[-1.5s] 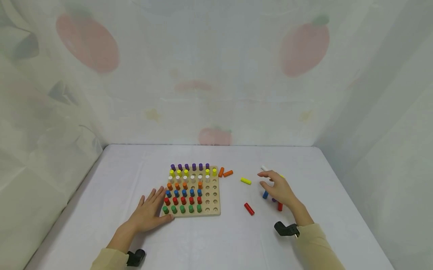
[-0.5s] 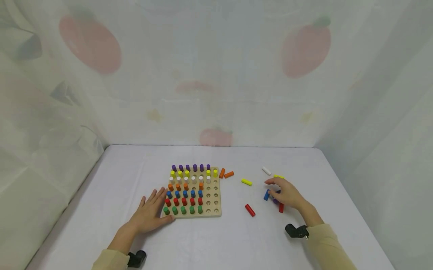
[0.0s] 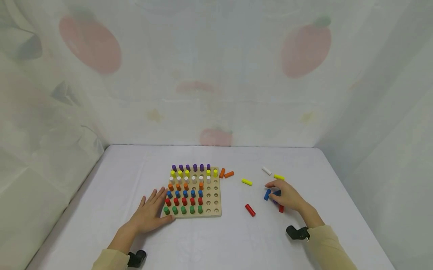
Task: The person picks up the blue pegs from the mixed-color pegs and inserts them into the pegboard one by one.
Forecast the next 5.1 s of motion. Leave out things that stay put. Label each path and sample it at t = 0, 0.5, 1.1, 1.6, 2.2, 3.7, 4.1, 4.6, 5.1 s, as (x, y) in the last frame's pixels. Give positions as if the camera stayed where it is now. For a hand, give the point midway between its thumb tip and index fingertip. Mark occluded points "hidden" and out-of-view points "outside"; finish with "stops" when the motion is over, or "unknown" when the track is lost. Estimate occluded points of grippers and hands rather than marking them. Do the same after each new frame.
blue peg: (267, 195) (267, 194) (266, 194) (265, 193) (264, 191) (243, 185) (237, 184) (229, 184) (221, 187)
right hand: (263, 192) (262, 194) (261, 195) (260, 195) (260, 193) (238, 187) (231, 186) (223, 186) (215, 190)

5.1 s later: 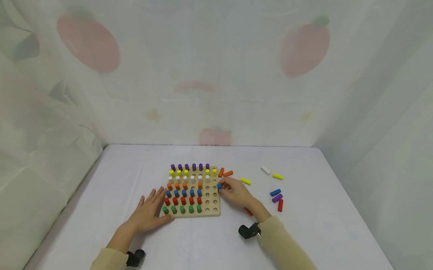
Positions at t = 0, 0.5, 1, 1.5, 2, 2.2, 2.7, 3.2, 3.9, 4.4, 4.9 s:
blue peg: (220, 186) (214, 187) (210, 189) (209, 190) stops
right hand: (214, 189) (207, 190) (204, 191) (202, 193) (202, 193) (202, 193) (202, 193) (202, 194) (202, 191) (208, 188) (221, 184)

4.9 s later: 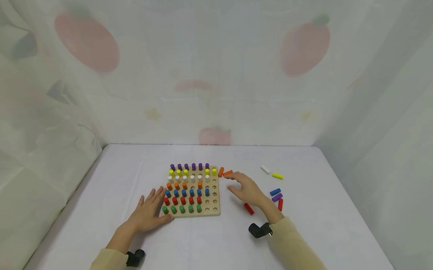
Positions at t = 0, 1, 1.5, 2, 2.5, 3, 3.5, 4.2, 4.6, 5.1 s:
right hand: (221, 184) (247, 184) (259, 186) (266, 189) stops

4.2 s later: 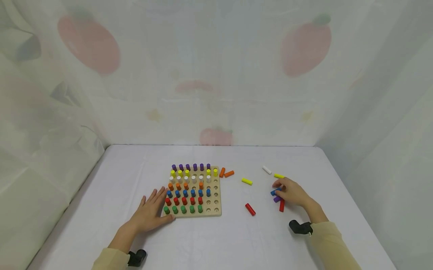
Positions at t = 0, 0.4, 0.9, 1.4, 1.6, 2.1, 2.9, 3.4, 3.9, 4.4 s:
blue peg: (275, 192) (274, 191) (274, 190) (273, 187) (272, 185) (266, 184) (252, 183) (243, 182) (237, 183) (230, 186)
right hand: (271, 191) (270, 191) (270, 191) (269, 189) (268, 187) (262, 185) (247, 184) (239, 184) (231, 186) (224, 188)

